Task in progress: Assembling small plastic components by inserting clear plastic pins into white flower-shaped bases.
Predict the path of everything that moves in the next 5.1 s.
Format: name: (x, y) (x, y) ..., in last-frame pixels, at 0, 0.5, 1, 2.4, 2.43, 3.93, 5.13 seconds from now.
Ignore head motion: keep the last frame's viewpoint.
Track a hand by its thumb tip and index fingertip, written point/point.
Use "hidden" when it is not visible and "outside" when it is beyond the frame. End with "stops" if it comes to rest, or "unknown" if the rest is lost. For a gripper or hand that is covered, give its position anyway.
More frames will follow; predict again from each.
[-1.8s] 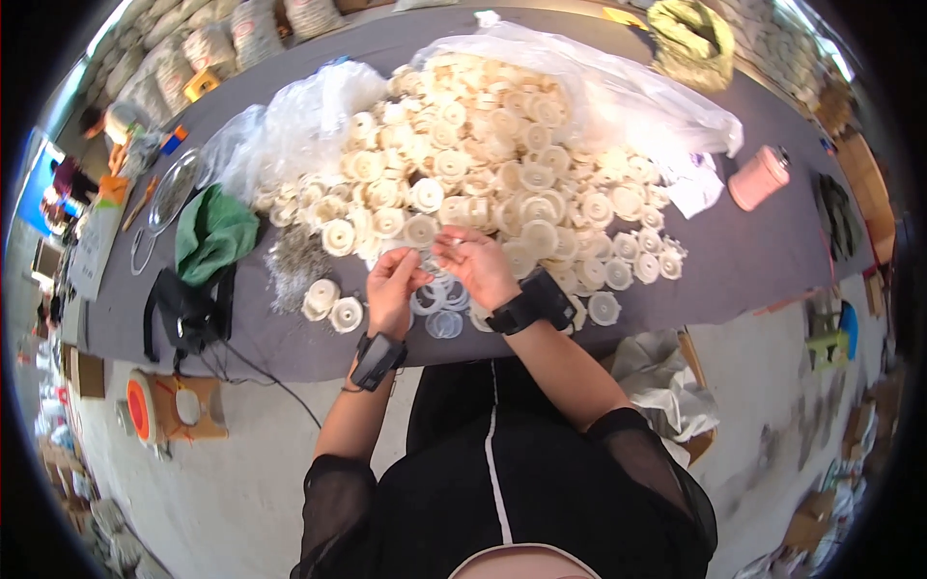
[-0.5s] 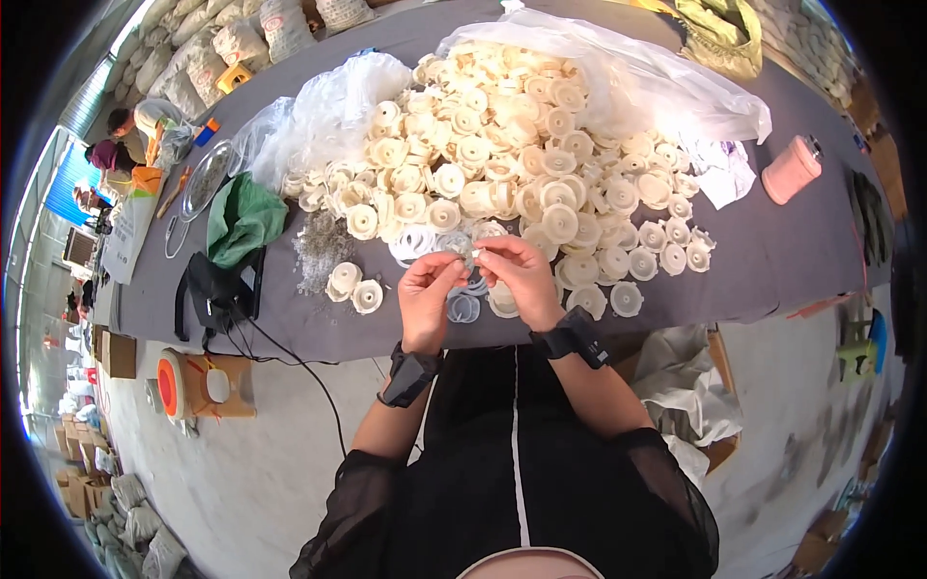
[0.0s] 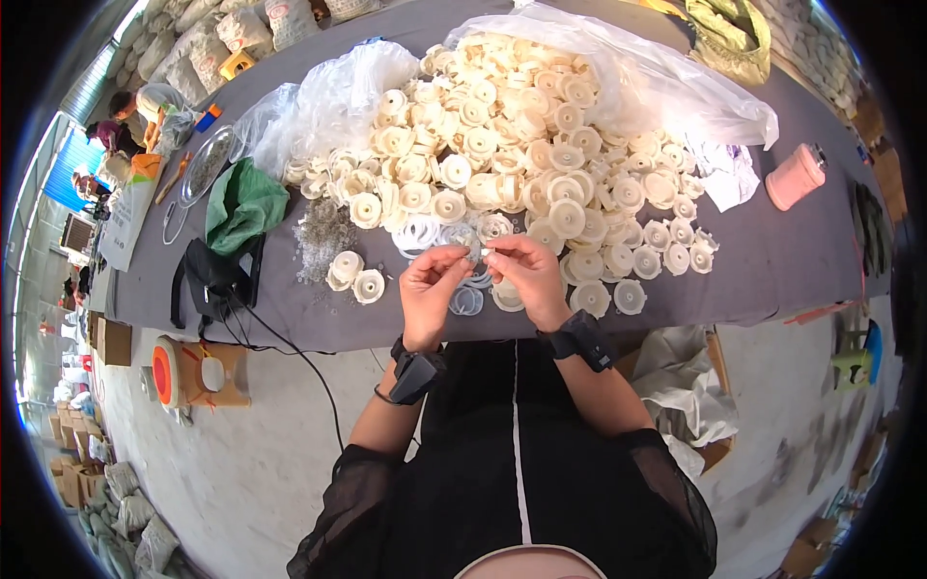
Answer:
white flower-shaped plastic base: (453, 171) (453, 171) (447, 161) (487, 249) (491, 250) (573, 243) (514, 301)
small plastic pin: (484, 253) (479, 261) (518, 245) (492, 263) (491, 262) hidden hidden
left hand: (463, 263)/(462, 249) (470, 264)/(469, 251) (457, 176)/(450, 149) (475, 251)/(476, 225) (479, 254)/(480, 227) (500, 247)/(502, 242) (506, 283)/(511, 277)
right hand: (491, 259)/(485, 247) (490, 268)/(481, 254) (527, 249)/(519, 240) (495, 275)/(493, 263) (495, 275)/(493, 263) (575, 249)/(569, 238) (527, 301)/(526, 289)

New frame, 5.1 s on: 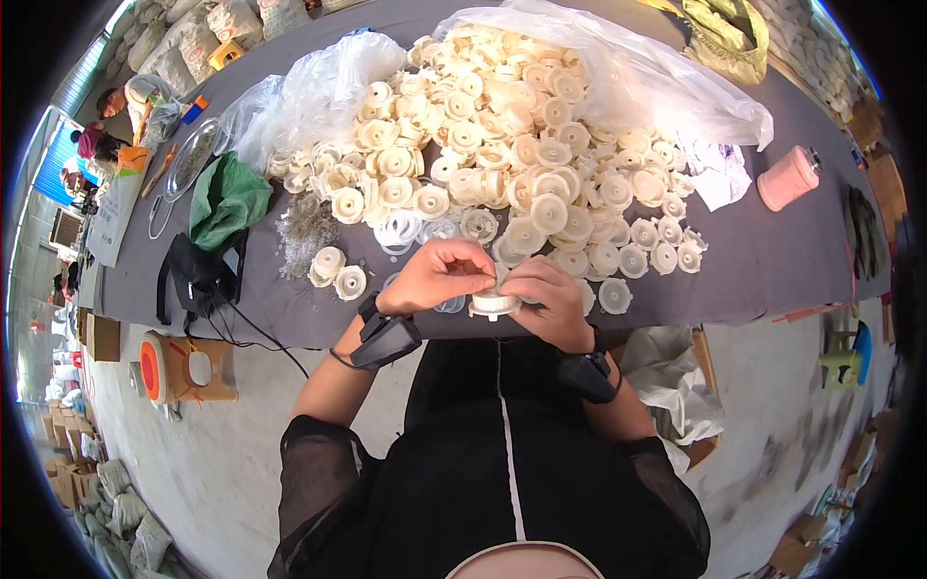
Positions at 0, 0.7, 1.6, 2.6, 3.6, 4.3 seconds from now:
left hand: (488, 282)/(493, 276) (477, 294)/(486, 290) (487, 332)/(492, 311) (479, 330)/(490, 290) (484, 301)/(479, 272) (487, 300)/(477, 257)
right hand: (509, 301)/(508, 289) (506, 311)/(507, 295) (514, 315)/(518, 304) (513, 320)/(514, 309) (506, 315)/(503, 311) (504, 319)/(503, 310)

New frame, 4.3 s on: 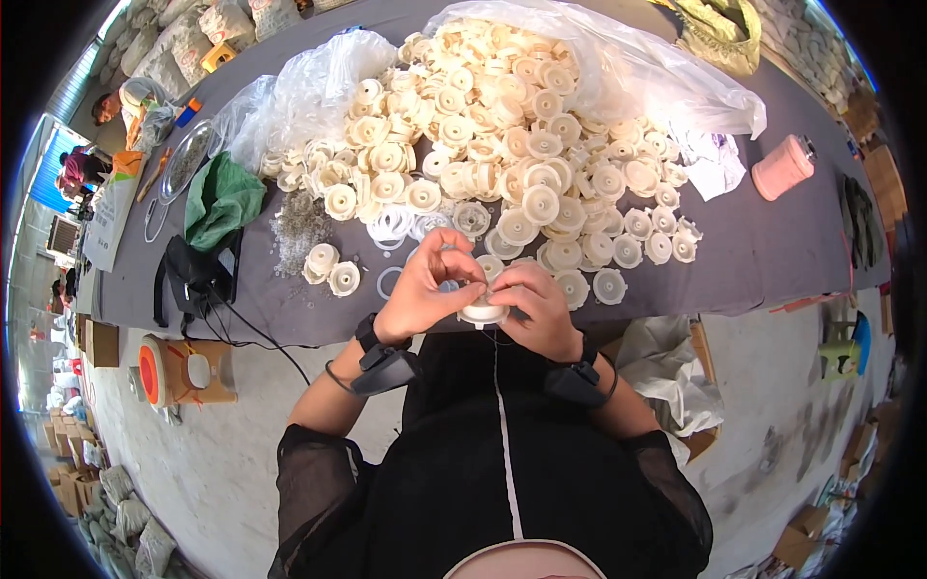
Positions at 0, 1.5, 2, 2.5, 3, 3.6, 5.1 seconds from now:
left hand: (480, 291)/(470, 248) (477, 340)/(474, 308) (479, 315)/(477, 298) (480, 177)/(476, 170) (470, 231)/(468, 222) (470, 233)/(478, 224) (460, 202)/(458, 186)
right hand: (498, 311)/(497, 301) (497, 325)/(507, 318) (496, 311)/(507, 297) (532, 284)/(537, 262) (525, 283)/(513, 279) (481, 247)/(481, 244) (489, 193)/(490, 193)

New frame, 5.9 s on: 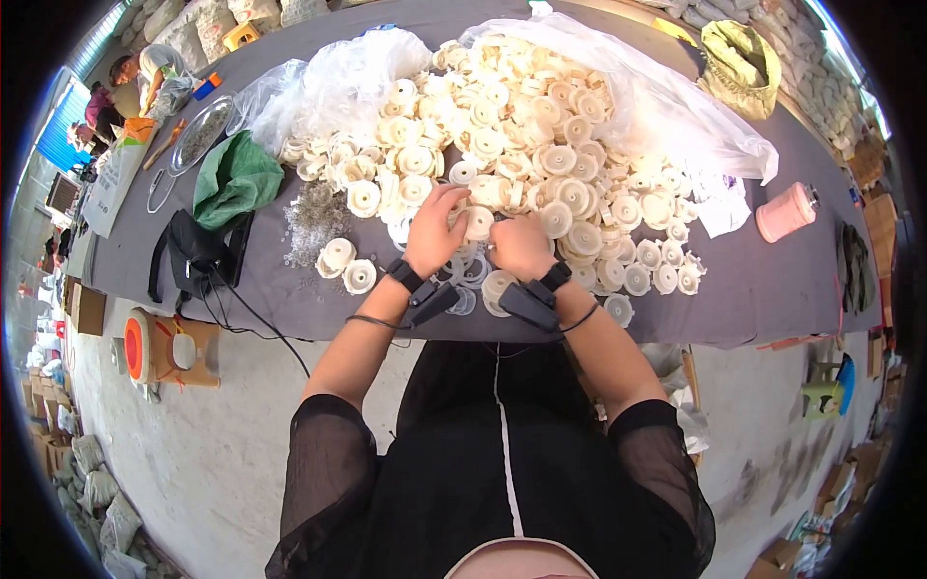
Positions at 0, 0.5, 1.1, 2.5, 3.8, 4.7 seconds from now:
small plastic pin: hidden (509, 211) (531, 235) (511, 216) (487, 223) (488, 243)
left hand: (465, 216)/(470, 197) (482, 235)/(487, 209) (493, 234)/(495, 224) (480, 222)/(484, 209) (462, 208)/(463, 195) (482, 239)/(474, 227)
right hand: (498, 253)/(502, 248) (516, 222)/(514, 214) (539, 236)/(532, 232) (521, 218)/(516, 214) (493, 224)/(490, 219) (496, 246)/(492, 238)

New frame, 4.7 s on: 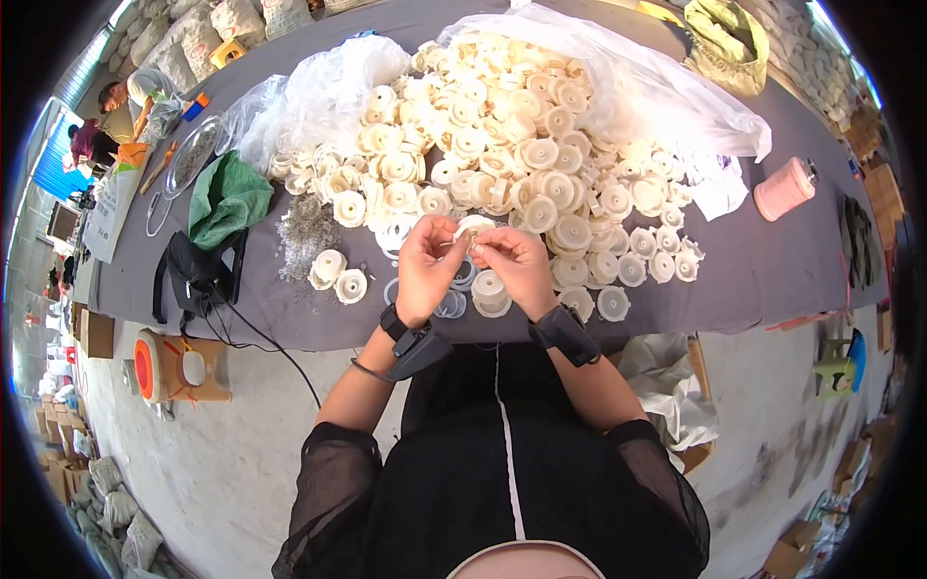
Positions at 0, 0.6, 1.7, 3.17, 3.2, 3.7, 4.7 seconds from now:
white flower-shaped plastic base: (474, 230) (485, 254) (480, 270) (471, 328) (472, 329) (477, 329) (486, 333)
left hand: (466, 241)/(457, 229) (472, 274)/(461, 258) (470, 292)/(459, 276) (455, 313)/(460, 306) (457, 312)/(462, 306) (461, 316)/(470, 309) (468, 348)/(466, 332)
right hand: (481, 247)/(476, 239) (484, 269)/(486, 241) (480, 280)/(479, 260) (487, 325)/(477, 313) (487, 325)/(478, 313) (491, 325)/(484, 313) (489, 327)/(493, 319)

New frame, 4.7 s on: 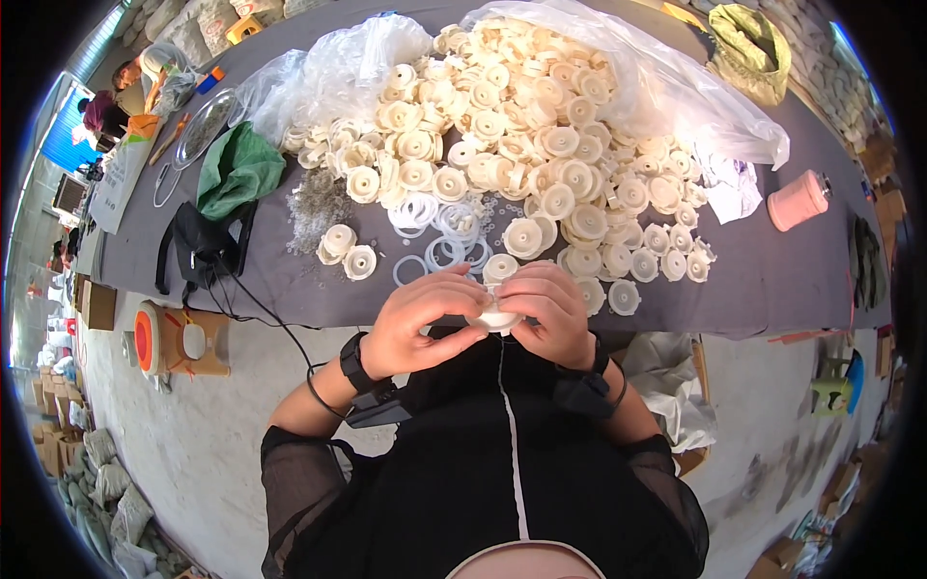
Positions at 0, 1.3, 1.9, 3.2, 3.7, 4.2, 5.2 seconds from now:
white flower-shaped plastic base: (449, 184) (449, 184) (449, 184) (449, 184) (449, 184) (470, 158) (486, 179)
small plastic pin: hidden (510, 222) (495, 213) (471, 229) (479, 234) (508, 224) (518, 196)
left hand: (479, 331)/(478, 313) (472, 221)/(473, 215) (482, 212)/(479, 207) (457, 235)/(463, 221) (466, 238)/(473, 225) (479, 160)/(472, 134) (465, 173)/(469, 168)
right hand: (501, 310)/(507, 302) (521, 229)/(516, 222) (498, 221)/(496, 206) (485, 228)/(474, 225) (489, 235)/(482, 227) (517, 229)/(513, 222) (528, 207)/(518, 193)

